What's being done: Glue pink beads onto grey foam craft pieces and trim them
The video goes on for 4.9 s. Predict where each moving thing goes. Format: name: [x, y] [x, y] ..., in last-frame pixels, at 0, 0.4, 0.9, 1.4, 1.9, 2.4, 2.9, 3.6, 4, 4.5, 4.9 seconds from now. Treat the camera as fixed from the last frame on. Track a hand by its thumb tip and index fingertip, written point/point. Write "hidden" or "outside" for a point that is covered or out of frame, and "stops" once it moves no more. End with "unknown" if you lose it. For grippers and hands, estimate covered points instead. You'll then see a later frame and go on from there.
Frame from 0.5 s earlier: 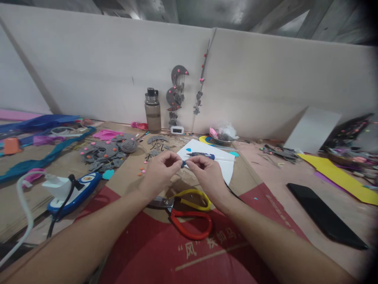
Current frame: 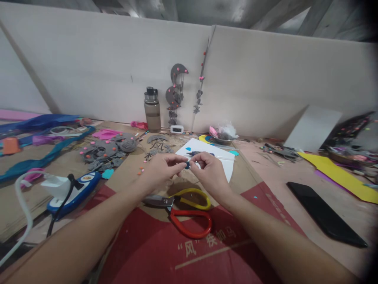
small blue foam piece on a string: [187, 165] [184, 165] [176, 157] [170, 150] [179, 156] [184, 164] [175, 153] [168, 147] stops
blue hot glue gun: [204, 155] [204, 155] [204, 155] [204, 155] [204, 155] [204, 155] [204, 155] [210, 143] [198, 126] [195, 149] [192, 152]
left hand: [185, 164]/[189, 162] [182, 165]/[185, 168] [177, 154]/[176, 156] [169, 147]/[168, 149] [179, 153]/[178, 155] [184, 163]/[186, 165] [175, 151]/[174, 153] [167, 145]/[166, 146] stops
right hand: [193, 163]/[192, 164] [189, 164]/[185, 166] [189, 164]/[187, 164] [195, 160]/[192, 165] [194, 159]/[193, 155] [190, 165]/[185, 163] [192, 161]/[190, 165] [208, 156]/[209, 150] [195, 145]/[194, 135] [195, 163]/[193, 154] [193, 166]/[189, 162]

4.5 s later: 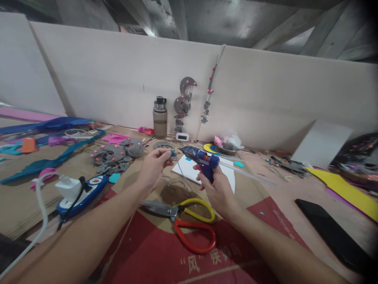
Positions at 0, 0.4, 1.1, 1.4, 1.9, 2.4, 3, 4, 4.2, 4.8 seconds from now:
small blue foam piece on a string: [173, 155] [175, 155] [175, 155] [176, 156] [175, 155] [175, 156] [186, 164] [192, 172] [192, 173] [195, 175]
blue hot glue gun: [203, 159] [200, 163] [200, 163] [199, 164] [199, 165] [202, 166] [206, 167] [210, 167] stops
left hand: [173, 151]/[172, 153] [174, 153]/[172, 155] [174, 153]/[173, 156] [175, 154]/[174, 156] [175, 154]/[173, 156] [174, 154]/[173, 156] [184, 166]/[187, 165] [191, 172]/[192, 171] [192, 172]/[192, 172] [195, 175]/[197, 176]
right hand: [201, 173]/[200, 163] [199, 176]/[195, 172] [199, 176]/[195, 170] stops

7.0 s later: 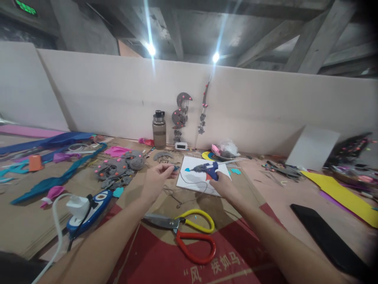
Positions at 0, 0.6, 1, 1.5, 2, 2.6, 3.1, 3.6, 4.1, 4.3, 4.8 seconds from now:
small blue foam piece on a string: [177, 168] [133, 142] [176, 167] stops
blue hot glue gun: hidden [226, 163] [215, 167] [201, 176] [201, 177] [199, 179] stops
left hand: [174, 167]/[175, 168] [133, 145]/[133, 144] [174, 165]/[174, 166] stops

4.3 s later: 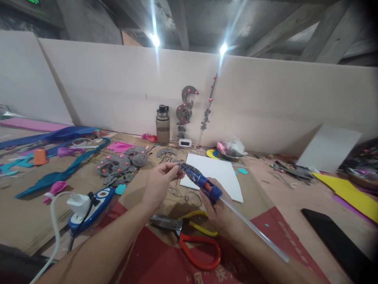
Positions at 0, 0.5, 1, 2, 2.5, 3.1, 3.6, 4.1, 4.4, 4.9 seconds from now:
small blue foam piece on a string: [180, 166] [181, 167] [180, 167] [177, 163] [181, 167] [180, 168] [184, 170] [185, 170] stops
blue hot glue gun: [204, 184] [204, 184] [204, 185] [214, 172] [214, 174] [216, 180] stops
left hand: [179, 166]/[179, 166] [180, 166]/[180, 166] [180, 167]/[180, 166] [175, 163]/[175, 163] [179, 167]/[179, 166] [178, 169]/[179, 168] [182, 170]/[182, 172] [183, 170]/[186, 168] [185, 171]/[186, 169] [185, 172]/[186, 174]
right hand: [204, 194]/[201, 183] [205, 194]/[202, 183] [204, 194]/[200, 185] [211, 178]/[212, 179] [217, 175]/[220, 172] [184, 173]/[186, 175] [187, 172]/[188, 176] [190, 171]/[189, 177] stops

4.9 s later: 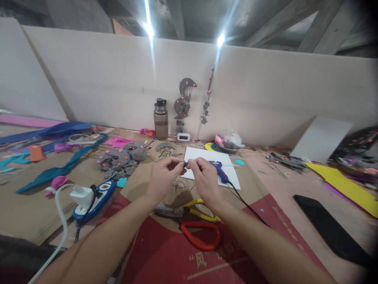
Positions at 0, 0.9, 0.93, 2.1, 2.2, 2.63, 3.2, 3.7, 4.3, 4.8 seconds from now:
small blue foam piece on a string: [185, 164] [182, 167] [182, 167] [186, 168] [185, 168] [177, 161] [178, 163] [180, 166] stops
left hand: [185, 163]/[186, 165] [182, 163]/[182, 165] [182, 163]/[182, 165] [187, 165]/[187, 169] [187, 166]/[186, 169] [177, 158]/[175, 161] [177, 161]/[176, 164] [179, 163]/[177, 166] stops
right hand: [191, 160]/[188, 169] [186, 165]/[185, 173] [186, 165]/[185, 173] [188, 166]/[189, 169] [188, 165]/[189, 169] [191, 164]/[188, 165] [200, 173]/[198, 170] [207, 173]/[208, 171] [205, 177]/[206, 174] [204, 177]/[207, 176]

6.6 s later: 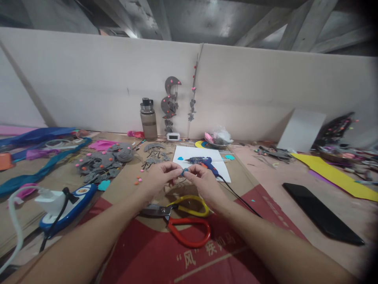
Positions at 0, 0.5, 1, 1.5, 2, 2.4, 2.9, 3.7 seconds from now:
small blue foam piece on a string: [184, 171] [184, 171] [185, 170] [188, 168] [187, 168] [186, 171] [186, 172] [169, 161]
left hand: [183, 170]/[183, 176] [168, 160]/[165, 171] [173, 162]/[173, 163] [165, 158]/[171, 160] [180, 168]/[173, 169] [180, 172]/[184, 169] [185, 173]/[186, 173] [170, 159]/[168, 162]

